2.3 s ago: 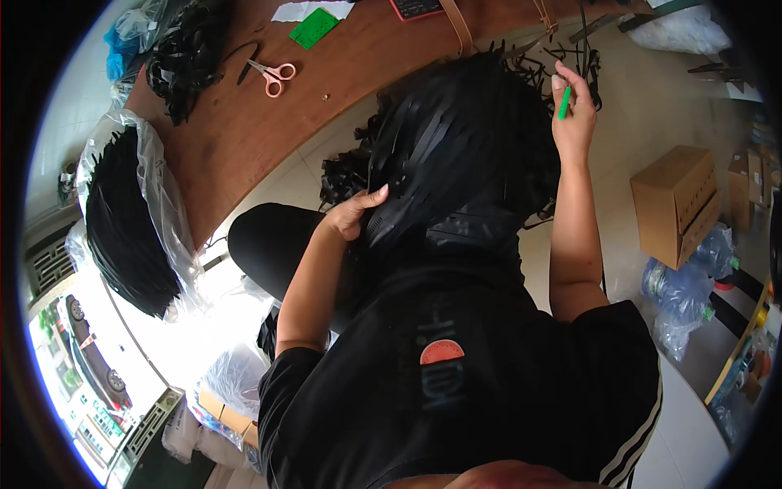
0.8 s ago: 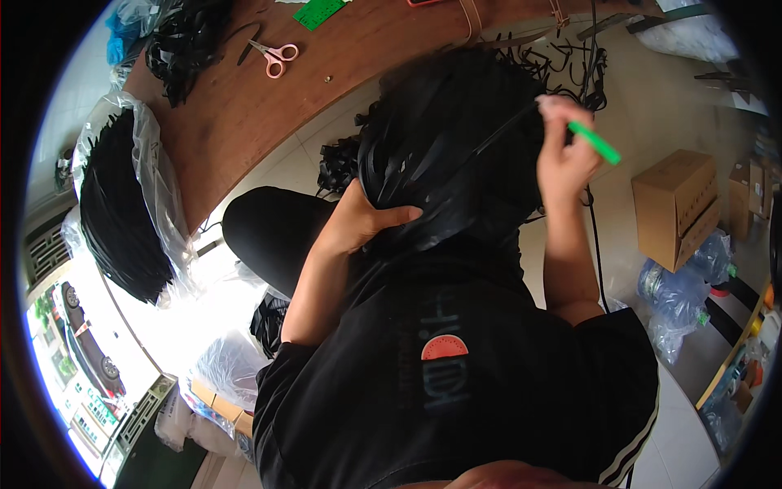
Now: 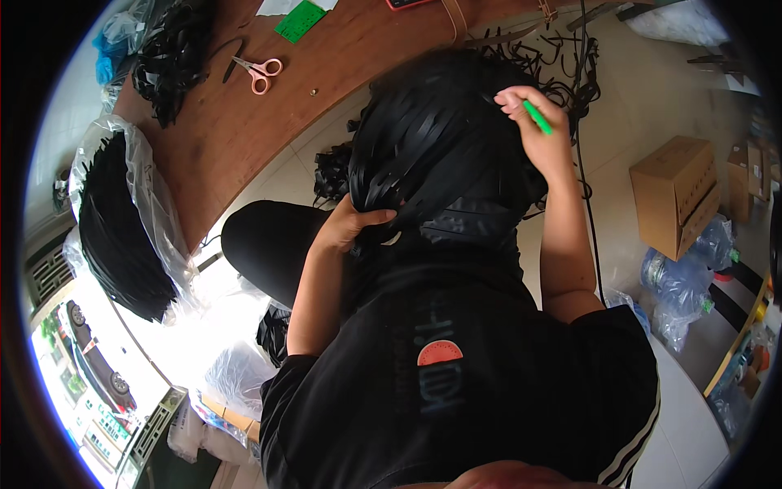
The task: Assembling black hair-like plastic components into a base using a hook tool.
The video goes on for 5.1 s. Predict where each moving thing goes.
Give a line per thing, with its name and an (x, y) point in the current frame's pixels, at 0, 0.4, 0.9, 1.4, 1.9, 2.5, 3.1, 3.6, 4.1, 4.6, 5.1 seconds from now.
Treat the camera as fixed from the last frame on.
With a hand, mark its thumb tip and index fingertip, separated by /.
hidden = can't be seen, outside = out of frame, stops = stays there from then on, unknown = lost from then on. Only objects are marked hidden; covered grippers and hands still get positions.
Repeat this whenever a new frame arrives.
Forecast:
green-handled hook tool: (535, 115) (504, 142) (486, 177) (448, 248) (627, 145) (487, 196) (498, 201) (548, 168) (506, 199) (509, 198) (657, 109)
left hand: (394, 216)/(394, 186) (394, 218)/(396, 191) (394, 221)/(397, 195) (394, 221)/(395, 195) (390, 218)/(397, 200) (409, 224)/(403, 193) (420, 223)/(413, 189) (417, 230)/(412, 192) (431, 223)/(424, 185) (433, 221)/(426, 185) (404, 229)/(401, 190)
right hand: (510, 95)/(506, 90) (483, 120)/(487, 112) (475, 147)/(481, 146) (432, 225)/(441, 221) (616, 110)/(624, 92) (439, 209)/(439, 206) (445, 212)/(449, 206) (489, 172)/(491, 169) (456, 207)/(460, 205) (458, 206)/(464, 203) (624, 87)/(620, 87)

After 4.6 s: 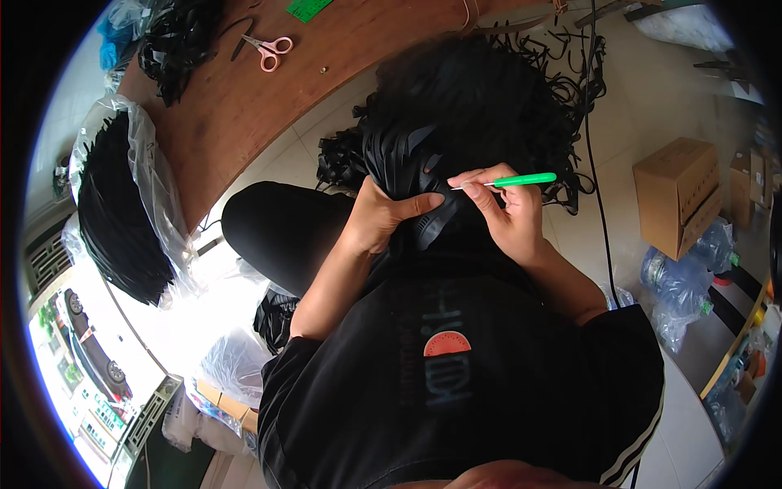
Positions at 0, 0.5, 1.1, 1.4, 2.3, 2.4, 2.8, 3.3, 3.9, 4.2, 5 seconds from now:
green-handled hook tool: (518, 180) (663, 102) (583, 114) (480, 196) (545, 128) (561, 134) (514, 173) (519, 180) (569, 151) (684, 117) (528, 190)
bundle of black plastic strips: (442, 125) (447, 127) (449, 124) (451, 125) (439, 143) (441, 141) (440, 135) (441, 136) (443, 141) (440, 132) (446, 139)
left hand: (441, 201)/(434, 165) (410, 211)/(407, 171) (401, 194)/(406, 183) (402, 187)/(404, 162) (401, 233)/(409, 187) (401, 230)/(406, 190) (424, 208)/(421, 174) (440, 207)/(437, 171) (434, 211)/(433, 173) (403, 214)/(406, 190) (453, 217)/(442, 184)
right hand: (467, 186)/(473, 183) (631, 79)/(627, 79) (561, 129)/(559, 128) (467, 234)/(477, 231) (517, 132)/(512, 135) (526, 141)/(527, 146) (470, 184)/(465, 182) (472, 186)/(472, 184) (536, 130)/(532, 128) (664, 94)/(660, 95) (479, 203)/(482, 202)

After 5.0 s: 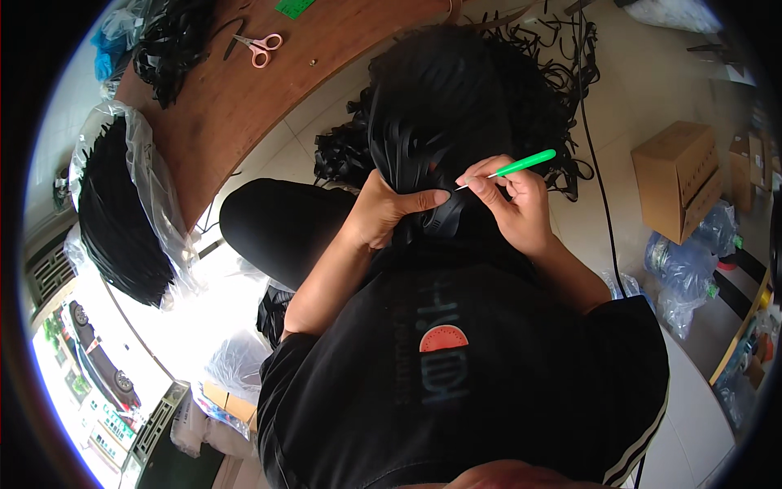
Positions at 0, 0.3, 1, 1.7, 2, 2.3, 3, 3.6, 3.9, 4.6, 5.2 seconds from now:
green-handled hook tool: (519, 165) (522, 174) (555, 171) (540, 111) (585, 98) (560, 86) (563, 44) (571, 46) (600, 58) (553, 114) (508, 137)
left hand: (445, 197)/(433, 165) (447, 196)/(434, 165) (446, 209)/(437, 171) (385, 229)/(384, 190) (342, 168)/(362, 178) (332, 156)/(333, 157) (323, 154)/(333, 151) (318, 153)/(335, 148) (321, 156)/(351, 154) (360, 170)/(357, 167) (367, 173)/(358, 165)
right hand: (470, 181)/(473, 180) (473, 180)/(476, 181) (523, 141)/(525, 136) (517, 86)/(513, 104) (553, 64)/(563, 79) (533, 53)/(531, 68) (518, 21)/(541, 28) (528, 18)/(551, 27) (555, 19)/(579, 35) (518, 85)/(537, 91) (480, 115)/(498, 113)

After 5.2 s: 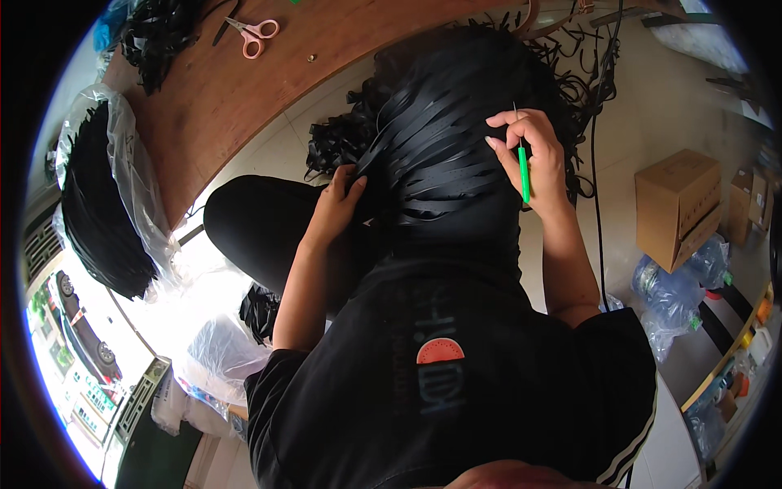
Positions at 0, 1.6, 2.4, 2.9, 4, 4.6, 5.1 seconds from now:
green-handled hook tool: (523, 169) (614, 164) (566, 183) (553, 183) (548, 182) (606, 150) (624, 139)
bundle of black plastic strips: (446, 134) (511, 148) (497, 137) (512, 152) (512, 148) (501, 142) (442, 140)
single black slotted strap: hidden hidden hidden hidden hidden (546, 111) (582, 124)
left hand: (363, 178)/(354, 167) (557, 133)/(581, 89) (544, 91)/(538, 87) (552, 98)/(545, 91) (549, 89)/(544, 85) (546, 104)/(544, 111) (570, 115)/(572, 94)
right hand: (496, 138)/(518, 142) (568, 117)/(602, 140) (562, 125)/(548, 132) (555, 121)/(540, 132) (550, 120)/(535, 136) (606, 107)/(584, 128) (598, 105)/(605, 125)

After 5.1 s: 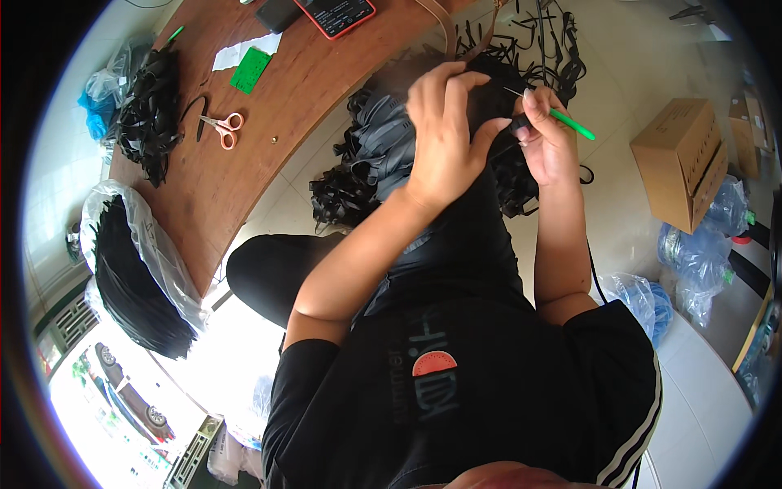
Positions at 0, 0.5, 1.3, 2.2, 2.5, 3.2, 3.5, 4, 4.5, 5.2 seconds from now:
green-handled hook tool: (566, 121) (582, 134) (585, 113) (462, 224) (469, 158) (538, 140) (572, 65) (480, 7) (487, 1) (431, 118)
single black slotted strap: (518, 123) (506, 120) (326, 233) (261, 336) (369, 180) (444, 148) (460, 130) (462, 141) (463, 140) (290, 206)
left hand: (500, 121)/(492, 101) (452, 114)/(455, 110) (231, 315)/(238, 308) (230, 322)/(245, 323) (304, 229)/(335, 219) (432, 176)/(429, 152) (411, 161)/(426, 167) (420, 180)/(440, 168) (408, 170)/(429, 178) (299, 239)/(339, 251)
right hand: (526, 98)/(543, 114) (539, 96)/(557, 118) (547, 77)/(546, 82) (439, 257)/(452, 207) (419, 152)/(428, 153) (481, 73)/(490, 91) (574, 13)/(572, 42) (553, 13)/(560, 54) (538, 8)/(549, 50) (371, 94)/(354, 100)

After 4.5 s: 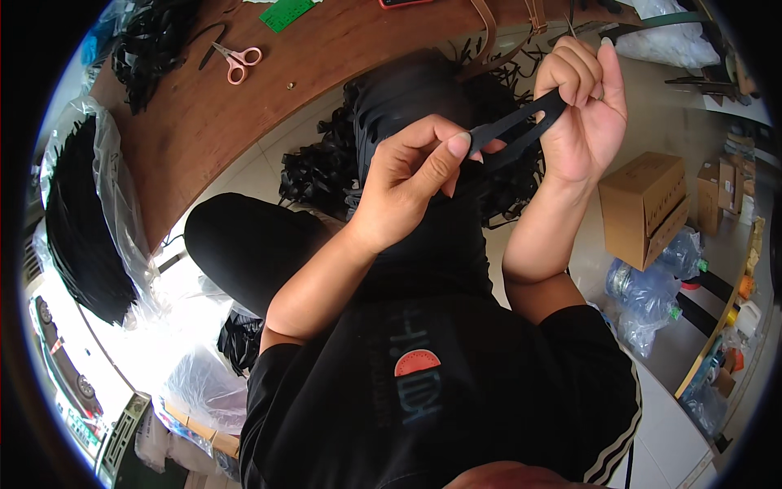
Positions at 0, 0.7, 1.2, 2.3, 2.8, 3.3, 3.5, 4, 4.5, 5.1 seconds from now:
green-handled hook tool: (572, 29) (506, 99) (432, 199) (525, 129) (460, 177) (446, 158) (470, 140) (714, 113) (613, 90) (444, 100)
bundle of black plastic strips: (409, 104) (409, 104) (409, 104) (409, 104) (416, 141) (380, 158) (381, 127) (454, 146) (480, 203) (323, 170)
single black slotted strap: (519, 127) (325, 142) (301, 221) hidden hidden hidden hidden hidden hidden hidden
left hand: (462, 139)/(473, 153) (331, 179)/(362, 207) (301, 258)/(339, 270) (305, 177)/(302, 191) (390, 239)/(384, 225) (304, 175)/(309, 167) (287, 159)/(294, 156) (411, 238)/(393, 228) (372, 225)/(390, 201) (276, 216)/(245, 205)
right hand: (610, 51)/(602, 82) (471, 57)/(424, 61) (398, 189)/(406, 179) (501, 95)/(501, 95) (429, 176)/(431, 166) (393, 157)/(412, 146) (408, 121)/(431, 118) (676, 23)/(688, 37) unknown

